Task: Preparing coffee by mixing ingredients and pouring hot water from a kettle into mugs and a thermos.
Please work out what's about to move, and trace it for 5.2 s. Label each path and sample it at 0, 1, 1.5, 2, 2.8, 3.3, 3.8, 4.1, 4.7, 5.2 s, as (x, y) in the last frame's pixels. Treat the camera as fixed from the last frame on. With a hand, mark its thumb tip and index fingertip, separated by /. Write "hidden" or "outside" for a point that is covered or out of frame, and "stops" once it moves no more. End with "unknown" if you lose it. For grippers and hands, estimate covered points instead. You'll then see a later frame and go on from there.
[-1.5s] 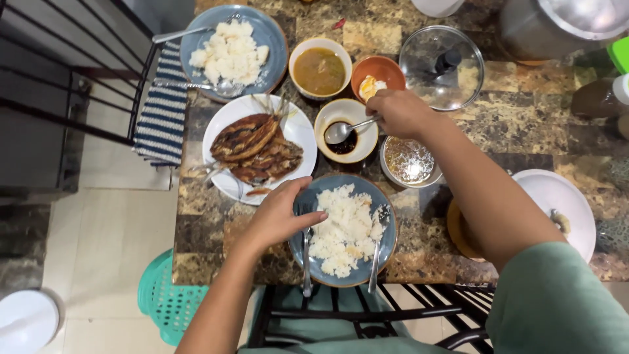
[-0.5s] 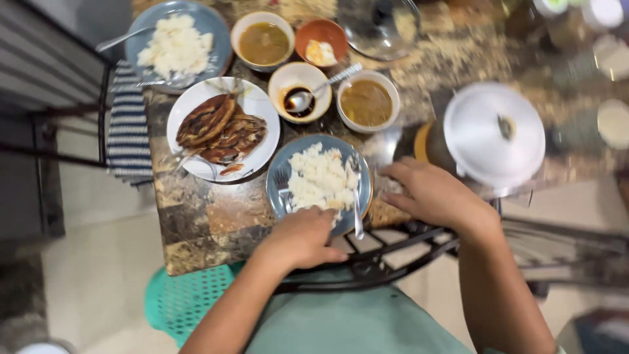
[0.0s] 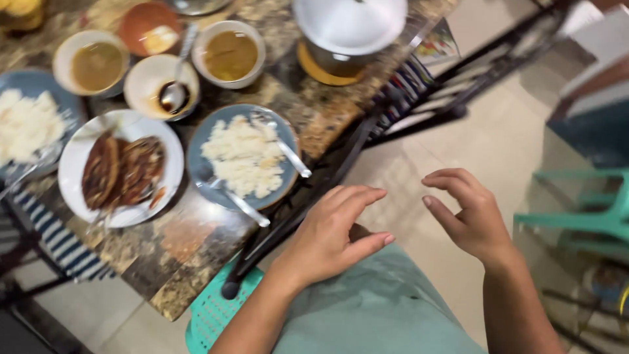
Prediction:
left hand: (388, 242)/(382, 194) (595, 154)/(571, 133) outside outside outside outside outside outside outside outside
right hand: (426, 199)/(426, 182) (604, 206)/(598, 197) outside outside outside outside outside outside outside outside

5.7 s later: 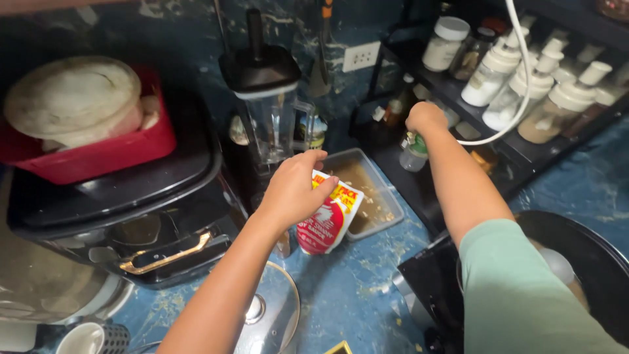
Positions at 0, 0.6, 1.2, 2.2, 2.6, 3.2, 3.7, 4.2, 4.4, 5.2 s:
white electric kettle: hidden hidden hidden outside outside outside outside (326, 154) (281, 194) outside
white power cord with plug: (521, 110) (508, 114) (446, 74) (446, 74) (446, 74) (446, 74) (446, 74) (446, 74) (446, 74) hidden
left hand: (333, 180)/(322, 153) (327, 200)/(313, 176) (332, 183)/(321, 157) (265, 30)/outside (276, 59)/outside (294, 139)/(274, 110) (279, 180)/(257, 159) outside outside unknown
right hand: (414, 123)/(418, 119) (408, 148)/(408, 144) (371, 149)/(376, 154) outside outside outside outside (396, 166)/(398, 147) (348, 199)/(349, 181) outside

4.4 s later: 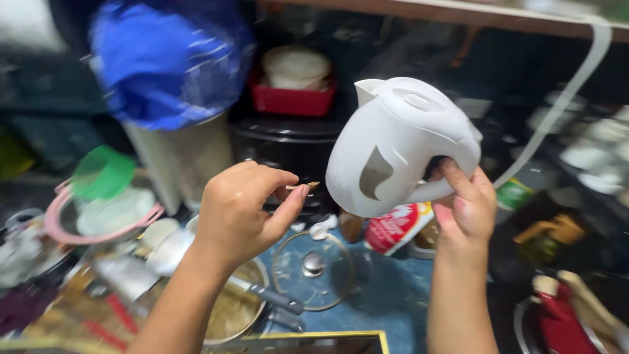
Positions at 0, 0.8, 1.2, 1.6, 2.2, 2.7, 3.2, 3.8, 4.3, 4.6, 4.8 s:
white electric kettle: (398, 148) (135, 288) outside outside hidden hidden hidden hidden hidden hidden hidden
left hand: (302, 189)/(292, 184) outside unknown
right hand: (449, 161)/(451, 153) (208, 285)/(210, 288) outside outside unknown

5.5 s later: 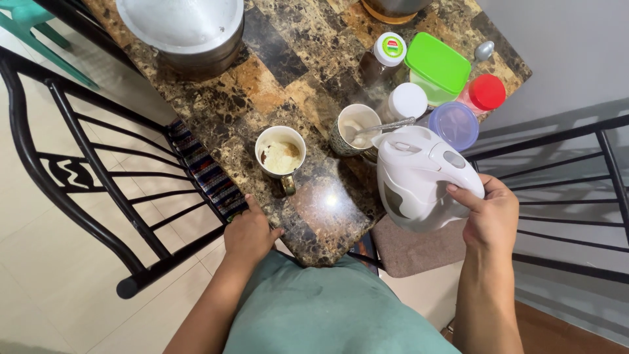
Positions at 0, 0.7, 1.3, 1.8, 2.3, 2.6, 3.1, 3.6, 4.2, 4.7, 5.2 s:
white electric kettle: (427, 178) (426, 179) (427, 178) (428, 179) (428, 178) (428, 178) (427, 173) (380, 178) (364, 181) stops
left hand: (283, 233)/(246, 196) (292, 182)/(278, 152) (306, 209)/(302, 196) (303, 233)/(293, 214) (300, 235)/(291, 221) (300, 235)/(291, 222) (299, 235)/(291, 222) (298, 246)/(295, 222) stops
right hand: (452, 189)/(463, 178) (451, 188)/(462, 177) (452, 186)/(463, 176) (452, 186)/(464, 174) (453, 186)/(464, 175) (453, 185)/(466, 175) (463, 191)/(471, 179) (418, 188)/(426, 173) (394, 186)/(399, 171) stops

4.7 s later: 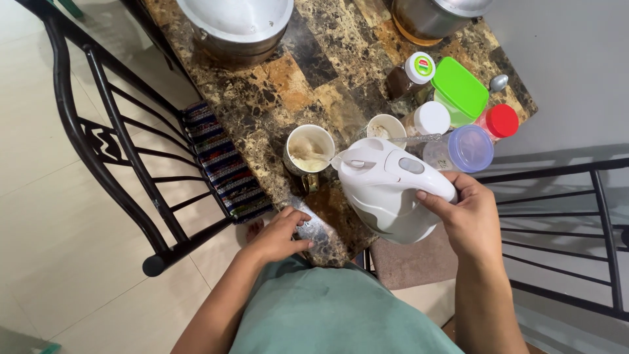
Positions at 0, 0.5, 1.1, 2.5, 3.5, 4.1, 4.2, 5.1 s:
white electric kettle: (391, 189) (392, 189) (392, 189) (387, 186) (446, 192) (454, 189) (457, 189) (458, 185)
right hand: (419, 193)/(425, 180) (421, 192)/(428, 180) (418, 192)/(425, 180) (412, 187)/(420, 175) (476, 200)/(485, 193) (481, 187)/(490, 181) (482, 186)/(492, 180) (483, 181)/(495, 172)

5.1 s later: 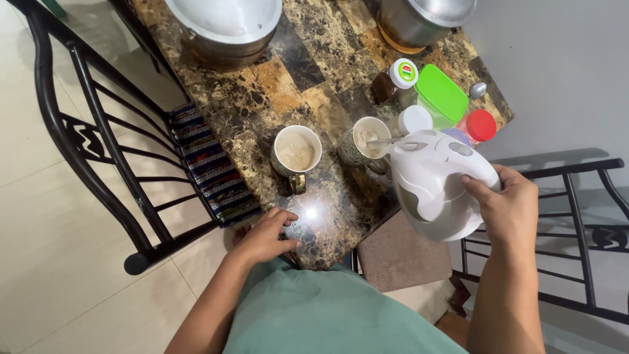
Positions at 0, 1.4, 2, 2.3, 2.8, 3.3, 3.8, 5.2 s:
white electric kettle: (440, 184) (443, 205) (491, 237) (533, 207) (577, 96) (528, 60) (484, 60) (477, 50)
left hand: (299, 245)/(296, 220) (287, 249)/(292, 220) (335, 249)/(334, 230) (408, 209)/(403, 195) (459, 127)/(451, 110) outside outside outside
right hand: (463, 179)/(475, 171) (469, 245)/(479, 225) (511, 278)/(525, 262) (555, 242)/(567, 236) (596, 127)/(608, 121) (548, 85)/(558, 82) (501, 87)/(511, 80) (497, 77)/(502, 67)

